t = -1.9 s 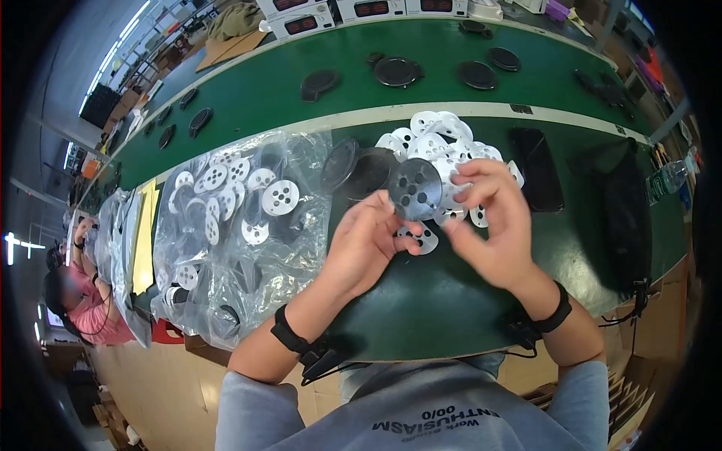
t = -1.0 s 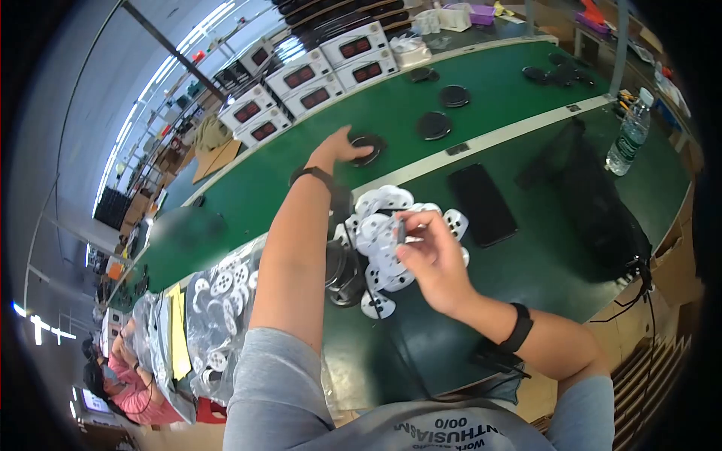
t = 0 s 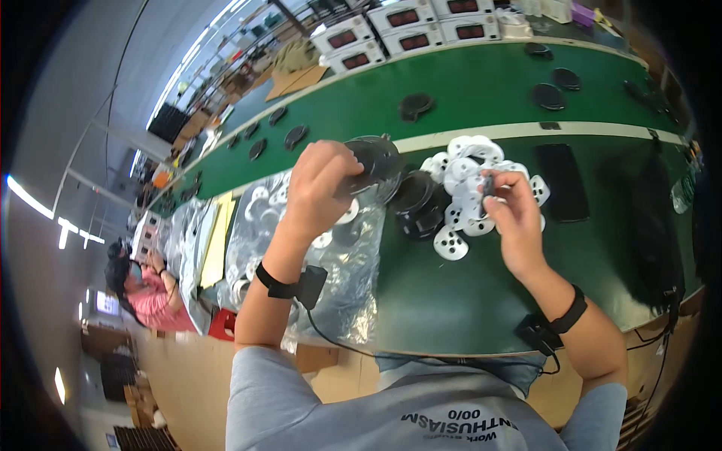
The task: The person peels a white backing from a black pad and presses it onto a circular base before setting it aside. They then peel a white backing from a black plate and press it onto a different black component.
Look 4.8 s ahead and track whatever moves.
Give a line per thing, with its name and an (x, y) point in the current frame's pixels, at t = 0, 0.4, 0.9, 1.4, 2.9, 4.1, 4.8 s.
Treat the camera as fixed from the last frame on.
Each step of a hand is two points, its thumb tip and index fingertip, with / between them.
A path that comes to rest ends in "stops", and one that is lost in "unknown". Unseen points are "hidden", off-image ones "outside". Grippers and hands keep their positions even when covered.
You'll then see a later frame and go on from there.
black round adhesive pad: (487, 194) (477, 204) (473, 206) (468, 210) (456, 216) stops
smoky translucent round base: (370, 159) (366, 203) (351, 212) (342, 193) (428, 217) (425, 219) (419, 221)
smoky translucent round base: (376, 165) (371, 206) (360, 216) (367, 206) stops
left hand: (348, 175)/(351, 169) (361, 216)/(354, 203) (355, 246)/(356, 200) (330, 193)/(327, 178) (439, 249)/(435, 203) (439, 249)/(430, 205) (436, 246)/(431, 208)
right hand: (486, 202)/(493, 186) (479, 210)/(484, 194) (475, 214)/(480, 197) (473, 218)/(474, 200) (468, 219)/(471, 200) stops

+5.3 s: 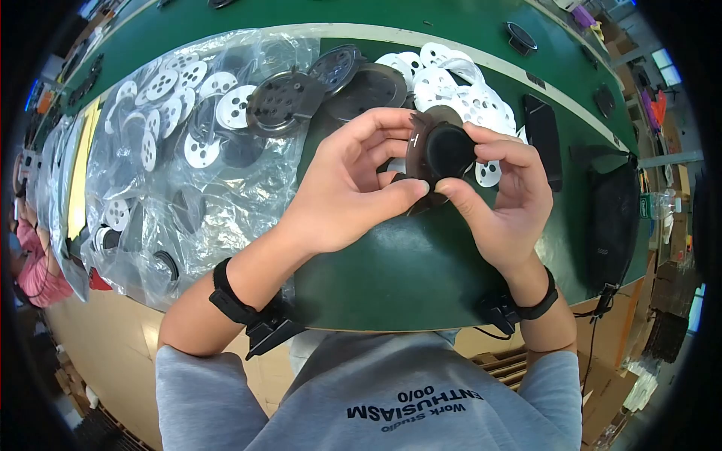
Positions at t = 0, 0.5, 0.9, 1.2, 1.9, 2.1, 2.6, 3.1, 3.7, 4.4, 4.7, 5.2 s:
black round adhesive pad: (449, 152) (436, 155) (441, 156) (445, 160) (459, 178) (460, 178) (459, 173) (450, 160) (540, 63) (603, 78) stops
smoky translucent round base: (438, 154) (431, 151) (436, 154) (439, 154) (452, 157) (453, 158) (456, 165) (448, 158) (540, 64) (603, 79) stops
left hand: (426, 189)/(422, 118) (412, 164)/(400, 112) (407, 157)/(398, 117) (417, 169)/(407, 133) (424, 175)/(407, 147) (424, 174)/(409, 143) (425, 176)/(409, 145) (422, 163)/(402, 123) (416, 165)/(411, 114) (193, 241)/(171, 196) (200, 183)/(181, 128) (174, 170)/(179, 142)
right hand: (441, 189)/(477, 150) (480, 154)/(481, 134) (482, 150)/(483, 134) (458, 170)/(471, 152) (472, 170)/(478, 156) (472, 171)/(478, 155) (462, 174)/(483, 160) (474, 153)/(459, 148) (555, 115)/(546, 95) (477, 163)/(464, 127) (474, 163)/(460, 128) (464, 177)/(453, 146)

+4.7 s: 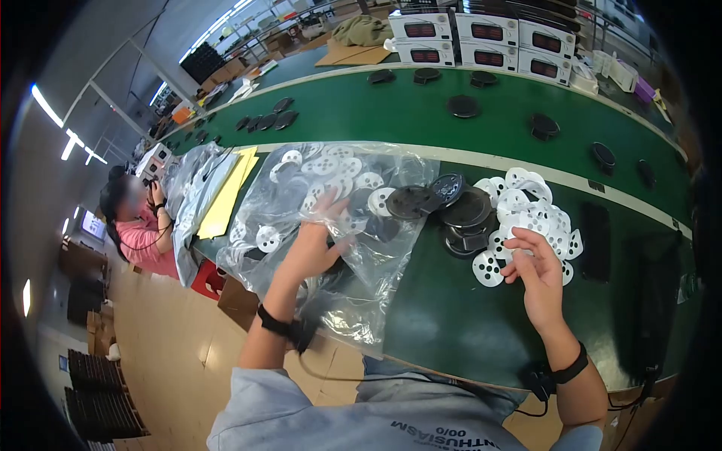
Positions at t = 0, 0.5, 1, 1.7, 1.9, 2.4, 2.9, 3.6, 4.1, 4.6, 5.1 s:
black round adhesive pad: hidden hidden (367, 251) (511, 249) (511, 244) (509, 242) (510, 242) (512, 244) (515, 250) stops
left hand: (351, 242)/(347, 204) (337, 228)/(344, 212) (338, 248)/(342, 236) (489, 243)/(497, 242) (492, 256)/(498, 250) (495, 264)/(501, 257) (497, 266)/(505, 254) (497, 265)/(504, 255) (499, 273)/(506, 263) (500, 263)/(506, 255) (498, 272)/(504, 264)
right hand: (517, 253)/(514, 232) (510, 261)/(508, 243) (496, 281)/(487, 271) (517, 258)/(521, 237) (519, 257)/(525, 243) (509, 263)/(511, 250) (511, 264)/(510, 255) (512, 265)/(510, 256) (512, 270)/(516, 268) (514, 264)/(513, 256) (513, 269)/(515, 269)

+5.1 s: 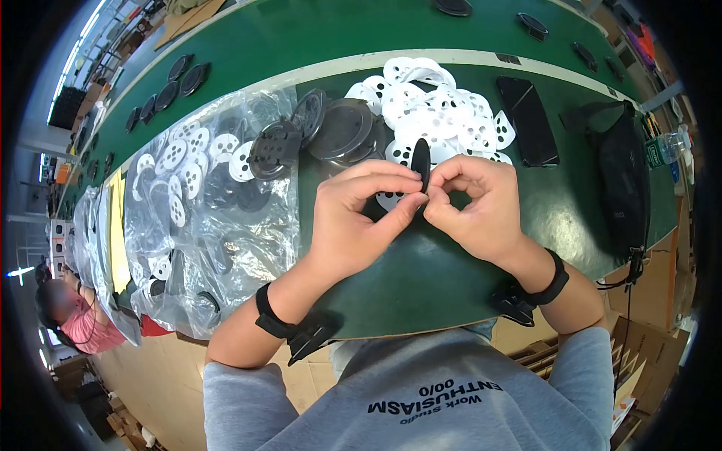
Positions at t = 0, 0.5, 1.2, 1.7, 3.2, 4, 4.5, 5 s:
black round adhesive pad: (421, 165) (372, 140) (421, 184) (464, 141) (427, 152) (442, 169) (425, 143) (417, 148)
smoky translucent round base: (180, 67) (180, 67) (180, 67) (180, 67) outside (391, 153) (403, 158) (405, 166)
left hand: (410, 200)/(415, 188) (338, 149)/(351, 147) (403, 191)/(417, 190) (372, 200)/(377, 181) outside (386, 171)/(373, 139) (401, 209)/(382, 184) (409, 214)/(382, 161)
right hand: (430, 192)/(432, 190) (491, 130)/(490, 138) (413, 216)/(429, 189) (472, 164)/(462, 126) (433, 199)/(430, 112) (468, 168)/(452, 126) (431, 172)/(451, 127) (423, 181)/(440, 136)

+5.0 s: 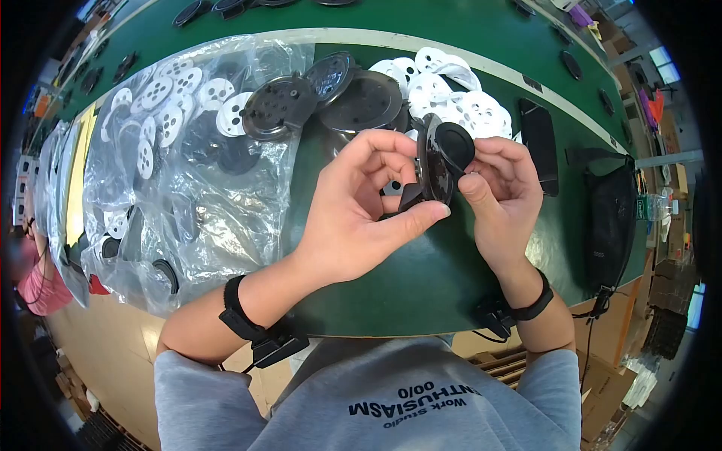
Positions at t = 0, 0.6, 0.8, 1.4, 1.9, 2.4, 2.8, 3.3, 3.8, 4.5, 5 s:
black round adhesive pad: (453, 147) (451, 149) (450, 148) (451, 152) (461, 163) (468, 169) (473, 166) (472, 182) (569, 55) (609, 89) (609, 89)
smoky translucent round base: (433, 161) (431, 163) (430, 163) (433, 163) (451, 162) (462, 162) (470, 163) (470, 180) (569, 57) (609, 90) (609, 90)
left hand: (436, 216)/(422, 151) (440, 220)/(416, 175) (440, 221)/(417, 173) (438, 220)/(422, 129) (436, 224)/(426, 130) (424, 184)/(414, 136) (410, 174)/(400, 132) (427, 202)/(414, 142) (347, 335)/(352, 317) (196, 174)/(182, 133) (208, 154)/(213, 129)
right hand: (453, 183)/(479, 141) (450, 184)/(476, 142) (448, 183)/(475, 143) (443, 190)/(471, 135) (433, 203)/(473, 140) (427, 215)/(468, 145) (454, 187)/(475, 149) (466, 170)/(454, 167) (542, 122)/(531, 97) (472, 157)/(472, 111) (467, 164)/(458, 123)

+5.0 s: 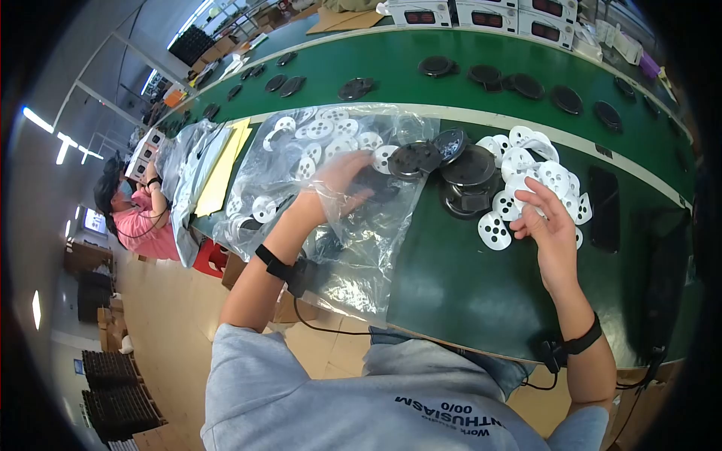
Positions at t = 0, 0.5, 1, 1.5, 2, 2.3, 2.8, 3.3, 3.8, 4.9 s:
black pad with white backing: hidden hidden (444, 185) (495, 225) (487, 238) (503, 242) (520, 208) stops
black pad with white backing: hidden hidden (440, 181) (395, 206) (313, 217) stops
left hand: (362, 182)/(368, 166) (301, 201)/(304, 190) (423, 184)/(423, 177) (378, 200)/(374, 198) (291, 212)/(288, 202) (497, 222)/(501, 214) (504, 213)/(511, 205) (503, 222)/(509, 213) (504, 228)/(506, 225) (507, 233)/(508, 227)
right hand: (527, 207)/(527, 182) (529, 210)/(525, 185) (509, 236)/(508, 226) (510, 230)/(517, 217) (510, 229)/(502, 218) (522, 226)/(513, 215) (525, 221)/(530, 208) (525, 223)/(524, 213) (535, 220)/(532, 215) (537, 219)/(535, 211)

